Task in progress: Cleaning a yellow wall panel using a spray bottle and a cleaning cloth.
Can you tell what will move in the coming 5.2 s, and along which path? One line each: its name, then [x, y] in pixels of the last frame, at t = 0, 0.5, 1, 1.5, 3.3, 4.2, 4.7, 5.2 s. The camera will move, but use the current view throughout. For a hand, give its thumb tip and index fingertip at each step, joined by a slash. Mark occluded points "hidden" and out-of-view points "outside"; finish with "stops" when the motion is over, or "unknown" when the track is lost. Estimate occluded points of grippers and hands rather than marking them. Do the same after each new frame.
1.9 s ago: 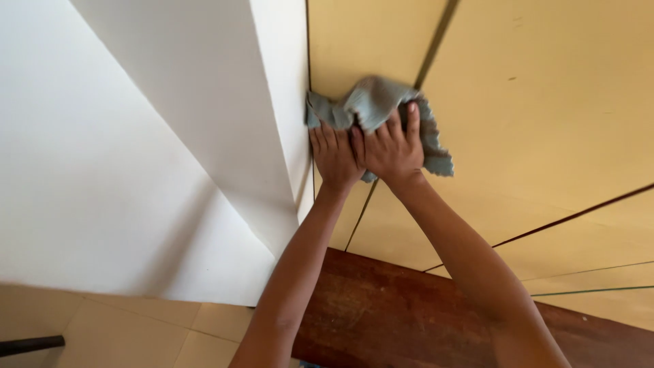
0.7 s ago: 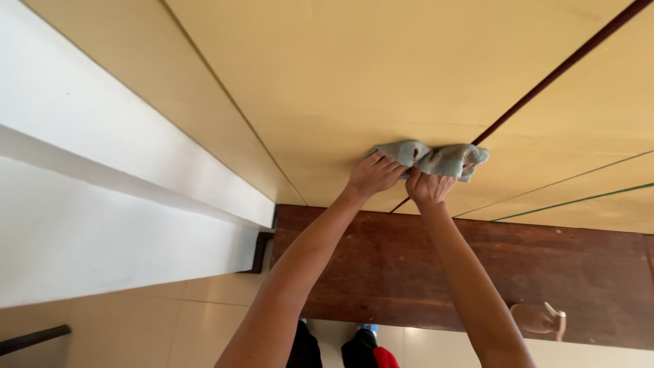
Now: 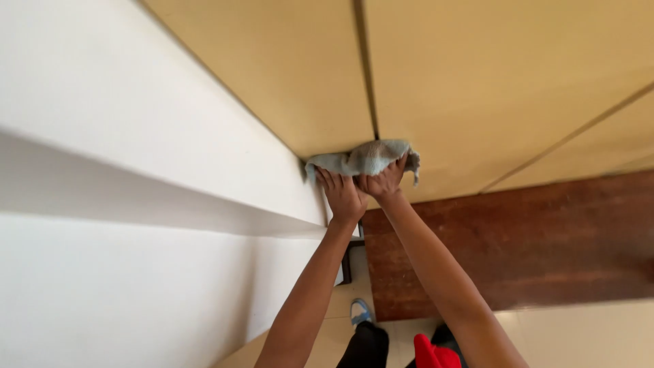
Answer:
blue-grey striped cleaning cloth: [363, 160] [477, 166] [475, 155] [479, 159] [326, 253] [272, 309] [346, 261] [417, 292]
left hand: [349, 181]/[344, 155] [484, 172]/[480, 177] [440, 173]/[449, 165] [454, 175]/[459, 167] [371, 314]/[348, 305] [275, 346]/[261, 326] [339, 286]/[327, 274] [427, 310]/[398, 294]
right hand: [357, 163]/[362, 157] [454, 173]/[475, 171] [489, 164]/[507, 157] [467, 163]/[478, 152] [320, 243]/[306, 256] [291, 304]/[273, 294] [352, 260]/[331, 261] [424, 305]/[398, 297]

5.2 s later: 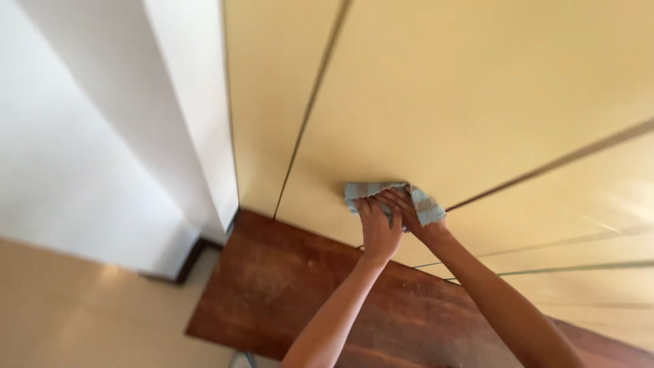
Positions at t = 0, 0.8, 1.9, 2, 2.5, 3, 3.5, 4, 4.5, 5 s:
blue-grey striped cleaning cloth: [396, 198] [648, 110] [481, 306] [481, 315] [444, 329] [483, 316] [564, 248] outside outside outside
translucent pink spray bottle: hidden hidden [508, 360] [500, 354] [469, 328] [529, 304] outside outside outside outside
left hand: [400, 210]/[376, 198] [641, 144]/[646, 123] [474, 299]/[486, 299] [477, 315]/[482, 317] [468, 346]/[469, 325] [505, 297]/[505, 263] outside outside outside outside
right hand: [389, 215]/[377, 198] [607, 139]/[647, 106] [482, 316]/[487, 310] [480, 335]/[491, 333] [464, 333]/[461, 337] [501, 289]/[490, 276] [604, 240]/[653, 211] outside outside outside

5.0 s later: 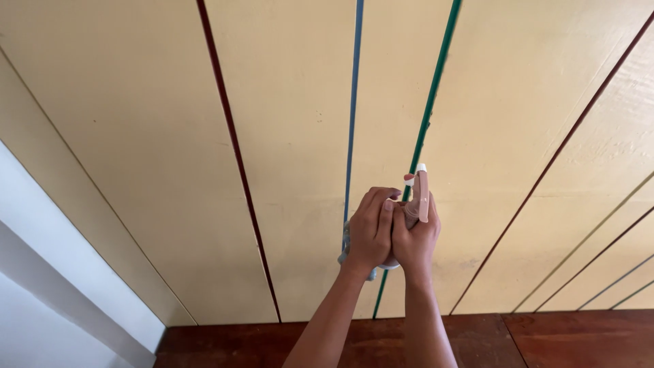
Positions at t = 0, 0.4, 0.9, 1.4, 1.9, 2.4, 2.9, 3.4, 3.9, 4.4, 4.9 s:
blue-grey striped cleaning cloth: [347, 250] [353, 295] [286, 335] [276, 336] [280, 362] [294, 357] outside outside outside outside outside
translucent pink spray bottle: [409, 220] [381, 246] [304, 308] [291, 315] [294, 313] [307, 305] [371, 330] [363, 332] [336, 349] [367, 341] [443, 333]
left hand: [385, 202]/[401, 193] [369, 231]/[376, 222] [312, 269]/[316, 262] [302, 284]/[305, 280] [293, 284]/[295, 282] [321, 291]/[321, 290] [382, 330]/[370, 322] [367, 329]/[362, 341] [340, 344]/[336, 358] [371, 338]/[364, 348] [452, 327]/[441, 336]
right hand: [385, 201]/[394, 193] [366, 238]/[375, 225] [304, 305]/[303, 287] [294, 317]/[299, 312] [299, 309]/[302, 284] [311, 303]/[319, 280] [363, 331]/[375, 312] [356, 337]/[362, 321] [334, 358]/[336, 347] [361, 350]/[366, 344] [433, 344]/[435, 340]

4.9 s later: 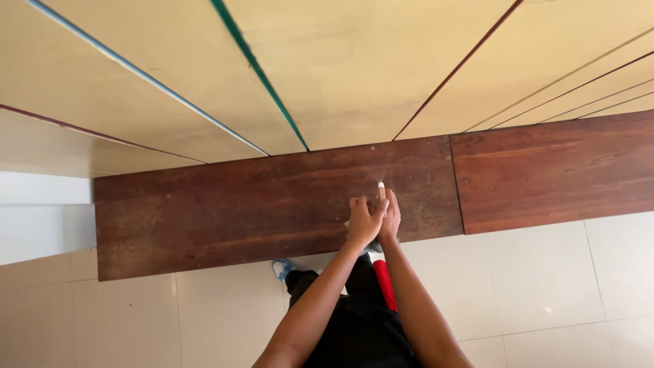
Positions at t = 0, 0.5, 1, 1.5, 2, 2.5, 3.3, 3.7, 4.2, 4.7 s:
blue-grey striped cleaning cloth: [370, 243] [372, 232] [380, 255] [603, 190] outside outside [570, 211] [550, 180] [510, 146] [509, 166]
translucent pink spray bottle: [380, 206] [389, 189] [413, 198] outside outside outside [605, 155] [588, 133] [557, 117] [532, 123]
left hand: [392, 199]/[380, 202] [401, 187]/[385, 184] [437, 194]/[404, 180] outside outside outside [601, 156]/[577, 155] [578, 144]/[551, 146] [549, 130]/[530, 138] [527, 142]/[507, 140]
right hand: [373, 202]/[376, 196] [377, 177]/[384, 154] [395, 166]/[404, 154] [581, 45]/outside outside outside [550, 153]/[556, 145] [546, 142]/[556, 128] [525, 133]/[525, 123] [505, 147]/[526, 130]

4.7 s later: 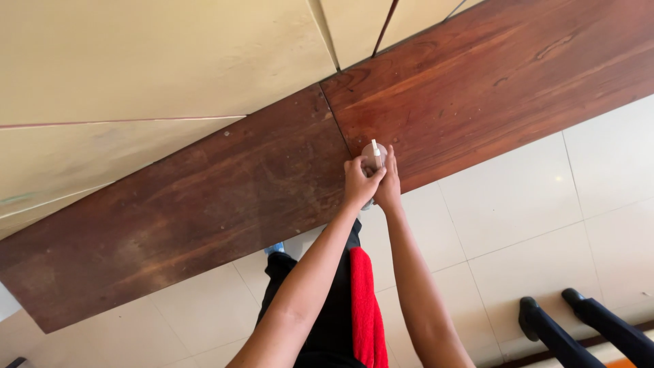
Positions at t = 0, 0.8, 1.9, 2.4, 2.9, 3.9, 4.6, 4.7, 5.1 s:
blue-grey striped cleaning cloth: [366, 204] [220, 276] outside outside hidden hidden hidden hidden hidden
translucent pink spray bottle: [374, 159] [375, 139] stops
left hand: [384, 171]/[368, 162] [217, 285]/[194, 255] outside outside unknown
right hand: [367, 172]/[390, 145] [216, 277]/[209, 257] outside outside unknown

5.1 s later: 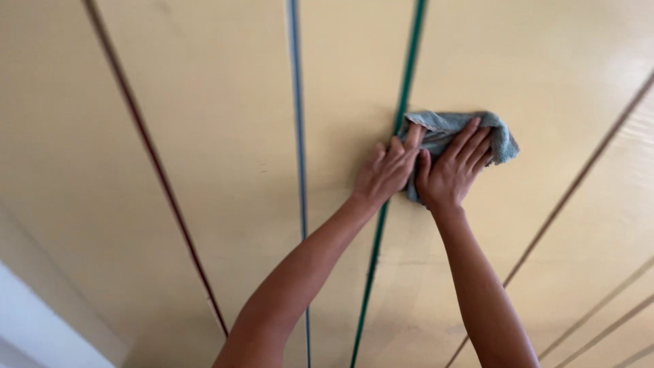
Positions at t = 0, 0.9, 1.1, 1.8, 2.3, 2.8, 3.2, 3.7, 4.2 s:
blue-grey striped cleaning cloth: [450, 143] [324, 191] [382, 204] [528, 262] [420, 264] [282, 234] [325, 261] [431, 287] [466, 320]
left hand: [409, 146]/[418, 125] [318, 201]/[302, 184] [377, 215]/[366, 192] [523, 279]/[535, 254] [383, 274]/[389, 264] [275, 249]/[266, 229] [319, 273]/[320, 259] [415, 290]/[442, 278] [450, 327]/[465, 317]
right hand: [416, 146]/[472, 122] [322, 200]/[334, 170] [381, 213]/[407, 187] [518, 274]/[554, 261] [398, 269]/[450, 257] [274, 240]/[288, 217] [323, 267]/[350, 250] [439, 293]/[475, 293] [476, 326]/[510, 324]

